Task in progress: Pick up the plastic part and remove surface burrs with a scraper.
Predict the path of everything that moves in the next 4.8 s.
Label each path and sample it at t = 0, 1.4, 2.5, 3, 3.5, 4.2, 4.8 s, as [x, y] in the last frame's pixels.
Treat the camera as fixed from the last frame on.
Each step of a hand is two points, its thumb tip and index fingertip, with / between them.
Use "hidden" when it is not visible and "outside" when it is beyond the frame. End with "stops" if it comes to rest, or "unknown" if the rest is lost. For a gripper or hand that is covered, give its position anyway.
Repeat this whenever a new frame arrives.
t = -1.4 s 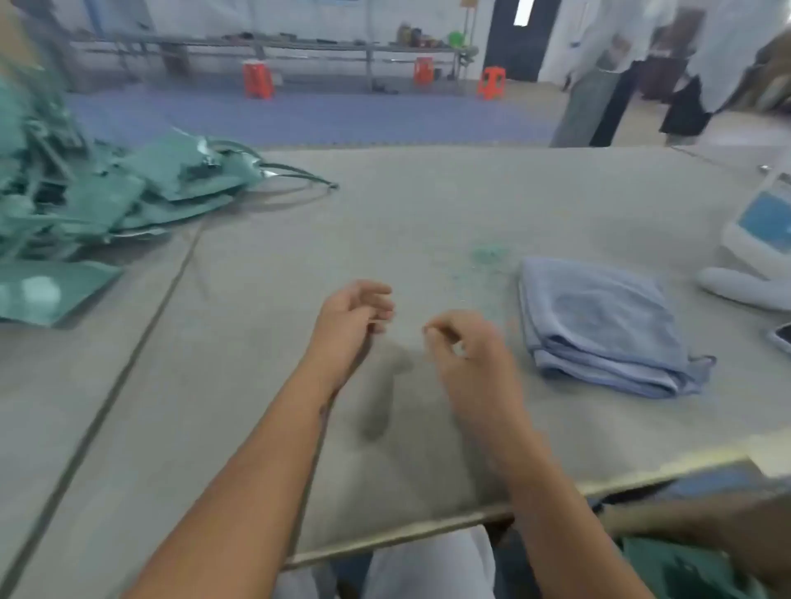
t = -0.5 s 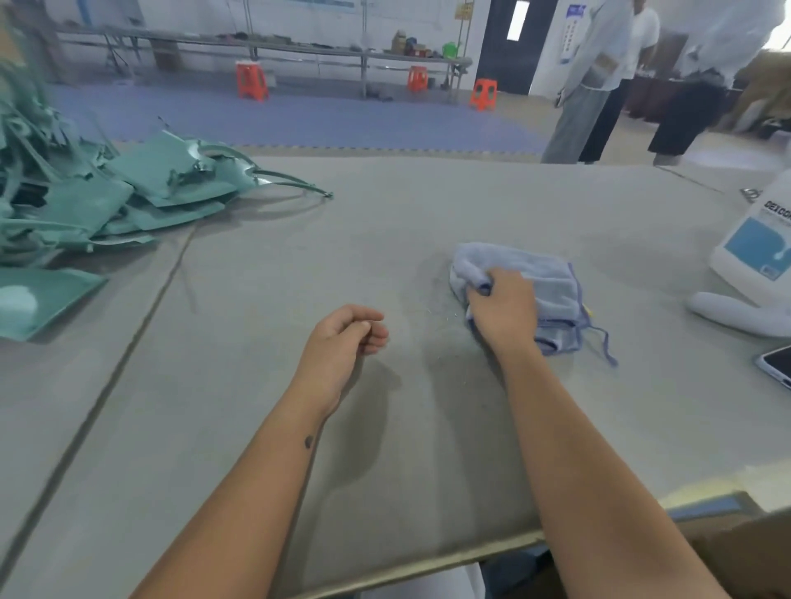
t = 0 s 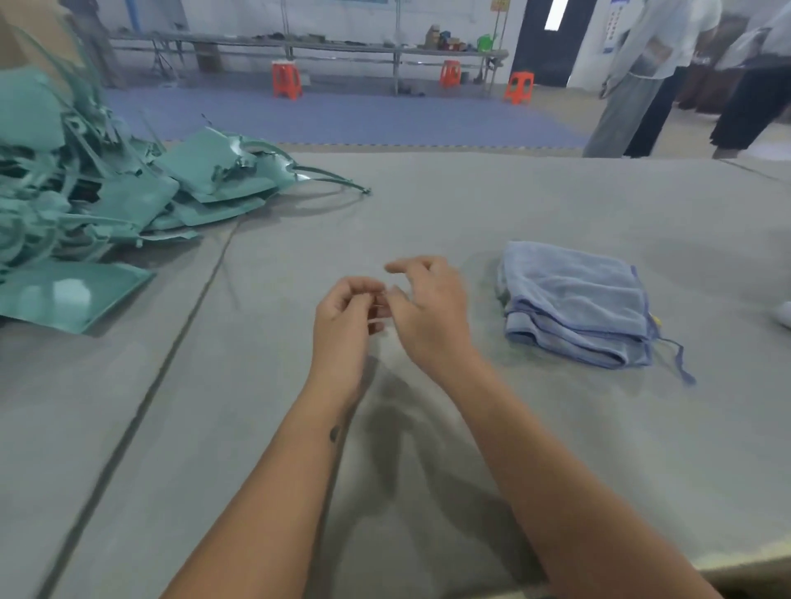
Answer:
green plastic part with long curved arm: hidden [153, 292] [384, 278] [402, 284] [404, 287] [336, 275] [320, 284]
yellow-handled scraper knife: [655, 322] hidden hidden hidden hidden [417, 253] [390, 311]
left hand: [368, 301]/[387, 295] [222, 298]/[234, 284] [364, 286]/[361, 276] [382, 301]/[371, 270] [384, 303]/[372, 269] [293, 286]/[293, 281] [291, 285]/[294, 277]
right hand: [387, 284]/[387, 267] [306, 300]/[296, 291] [378, 298]/[369, 295] [658, 325]/[650, 305] [648, 321]/[649, 317] [404, 259]/[415, 247] [383, 288]/[370, 296]

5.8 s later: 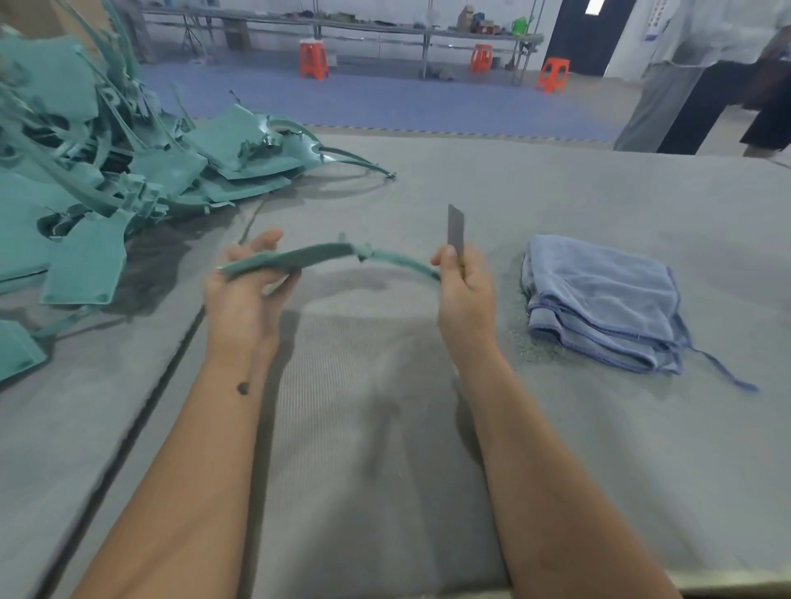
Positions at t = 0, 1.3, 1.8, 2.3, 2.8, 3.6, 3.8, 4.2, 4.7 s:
green plastic part with long curved arm: [309, 256] [393, 232] [394, 231] [395, 231] [398, 231] [401, 240] [410, 241] [412, 244] [435, 251]
yellow-handled scraper knife: [457, 247] [402, 306] [366, 308] [365, 310] [361, 316] [395, 283] [406, 277] [379, 296] [378, 296]
left hand: [288, 273]/[268, 261] [341, 271]/[370, 305] [310, 257]/[352, 304] [308, 257]/[366, 298] [303, 253]/[376, 281] [377, 299]/[371, 287] [362, 289]/[363, 294] [349, 304]/[360, 289] [358, 313]/[380, 306]
right hand: [450, 250]/[434, 262] [398, 272]/[376, 302] [368, 294]/[372, 320] [368, 298]/[375, 324] [364, 301]/[360, 328] [398, 272]/[402, 298] [410, 270]/[407, 290] [382, 288]/[375, 306] [382, 288]/[373, 304]

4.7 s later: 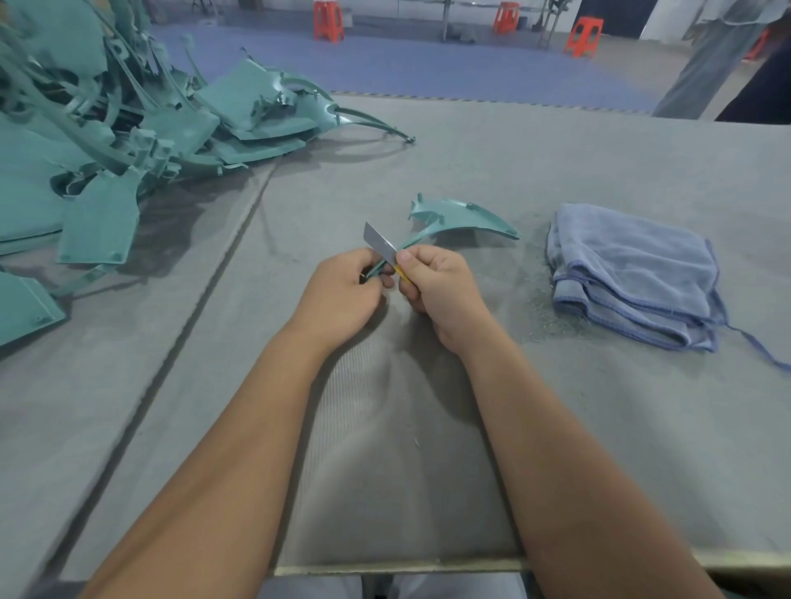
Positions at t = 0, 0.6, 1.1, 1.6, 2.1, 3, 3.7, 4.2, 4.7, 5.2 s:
green plastic part with long curved arm: [457, 216] [459, 216] [458, 219] [444, 219] [445, 218] [438, 220] [419, 223] stops
yellow-handled scraper knife: [395, 262] [397, 257] [432, 245] [426, 245] [403, 253] [440, 242] [470, 248] [475, 236] [477, 242] [459, 243]
left hand: [374, 280]/[398, 273] [403, 254]/[407, 288] [403, 249]/[401, 274] [383, 249]/[384, 228] [390, 237]/[384, 263] [387, 232]/[383, 262] [344, 231]/[331, 268] [370, 238]/[368, 220] [358, 237]/[361, 231] [362, 240]/[363, 230]
right hand: [400, 255]/[391, 270] [405, 252]/[397, 267] [438, 236]/[429, 250] [430, 237]/[418, 247] [408, 246]/[409, 268] [444, 236]/[434, 253] [460, 236]/[459, 245] [483, 228]/[449, 243] [485, 243]/[468, 254] [464, 248]/[450, 270]

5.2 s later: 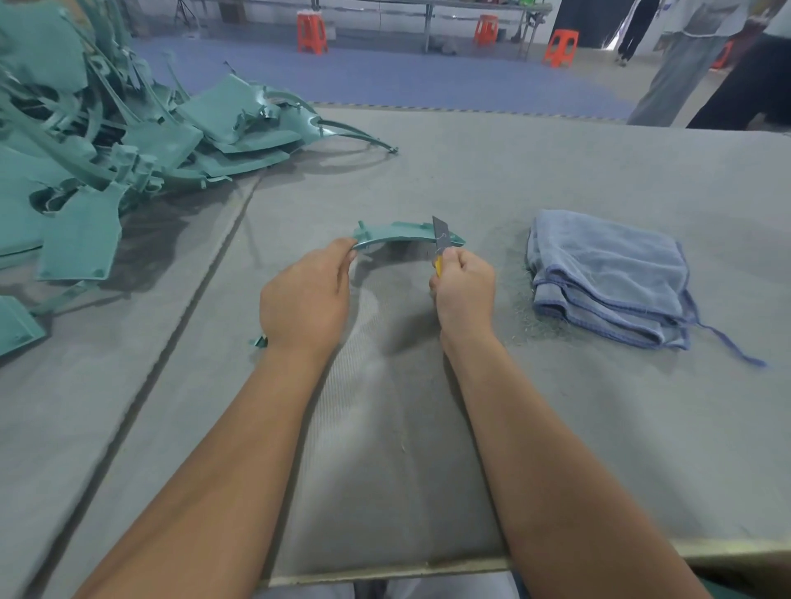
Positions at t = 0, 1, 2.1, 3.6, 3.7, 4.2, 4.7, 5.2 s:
green plastic part with long curved arm: [405, 232] [408, 232] [409, 234] [423, 229] [435, 213] [384, 233] [358, 245] [355, 231]
yellow-handled scraper knife: [441, 251] [441, 251] [441, 254] [470, 258] [471, 261] [408, 263] [409, 253] [426, 244]
left hand: [345, 250]/[347, 240] [350, 248]/[351, 242] [353, 249]/[339, 265] [374, 250]/[380, 234] [381, 250]/[387, 237] [363, 255]/[319, 228] [344, 256]/[355, 246] [338, 254]/[343, 229]
right hand: [446, 255]/[433, 277] [447, 253]/[441, 280] [451, 256]/[449, 279] [428, 253]/[434, 248] [433, 247]/[434, 239] [381, 262]/[397, 273] [393, 255]/[394, 276] [421, 246]/[417, 258]

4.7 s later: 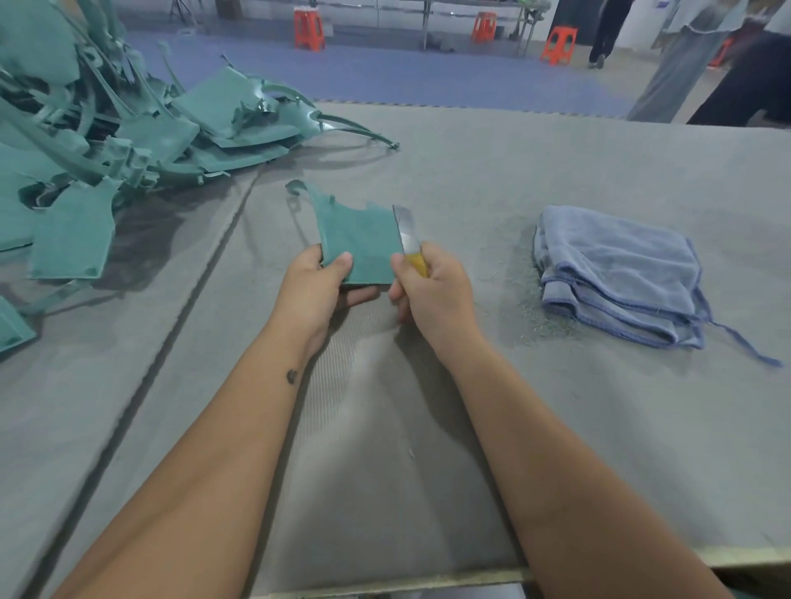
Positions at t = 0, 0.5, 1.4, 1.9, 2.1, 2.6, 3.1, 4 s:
green plastic part with long curved arm: [361, 242] [357, 228] [345, 222] [345, 220] [350, 220] [350, 211] [365, 204] [364, 203]
yellow-handled scraper knife: [414, 251] [431, 242] [429, 247] [418, 249] [391, 265] [396, 266] [369, 271] [381, 271]
left hand: [346, 254]/[357, 244] [340, 252]/[345, 226] [326, 251]/[332, 230] [325, 250]/[331, 232] [328, 250]/[336, 231] [332, 253]/[337, 224] [349, 261]/[356, 238] [351, 266]/[360, 246]
right hand: [397, 253]/[399, 274] [426, 243]/[423, 256] [435, 248]/[424, 259] [422, 251]/[413, 267] [394, 266]/[393, 286] [393, 254]/[379, 275] [374, 274]/[377, 294] [385, 268]/[384, 284]

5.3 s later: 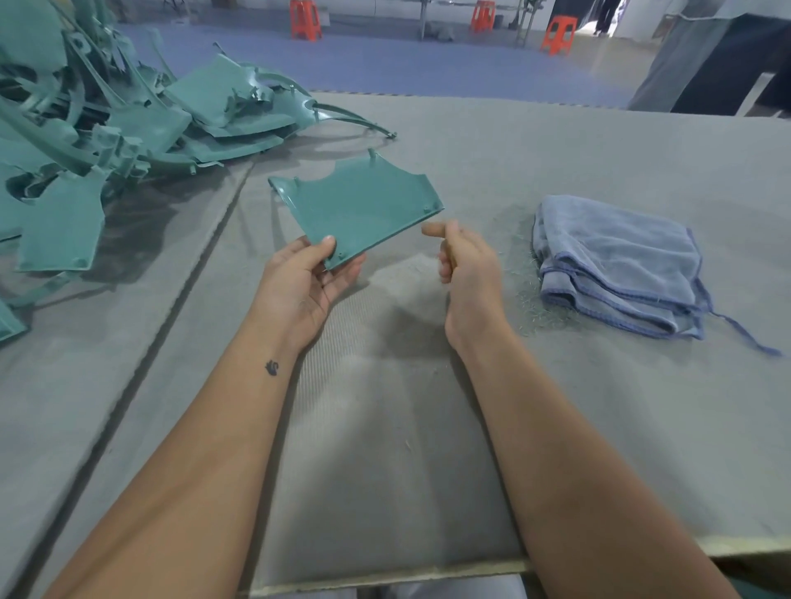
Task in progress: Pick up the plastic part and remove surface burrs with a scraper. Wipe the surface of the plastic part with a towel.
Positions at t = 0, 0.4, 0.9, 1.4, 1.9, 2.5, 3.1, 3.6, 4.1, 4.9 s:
folded blue towel: [619, 264] [619, 264] [619, 264] [619, 264] [619, 264] [614, 257] [604, 260] [612, 252] [602, 256] [625, 220]
green plastic part with long curved arm: [358, 206] [357, 201] [361, 200] [358, 195] [364, 212] [382, 224] [383, 223] [382, 222] [383, 223] [370, 245]
yellow-handled scraper knife: [449, 252] [389, 250] [427, 228] [381, 260] [441, 279] stops
left hand: [333, 242]/[339, 230] [340, 243]/[349, 233] [340, 245]/[348, 235] [336, 243]/[345, 233] [341, 247]/[349, 233] [354, 251]/[362, 238] [354, 249]/[362, 236] [352, 249]/[362, 236] [353, 248]/[363, 236] [340, 249]/[351, 231]
right hand: [450, 223]/[423, 232] [395, 251]/[389, 264] [428, 235]/[421, 241] [385, 261]/[381, 270] [457, 213]/[449, 256] [629, 271]/[694, 267] [631, 233]/[640, 241] [686, 191]/[671, 200] [643, 213]/[642, 213] [679, 127]/[665, 122]

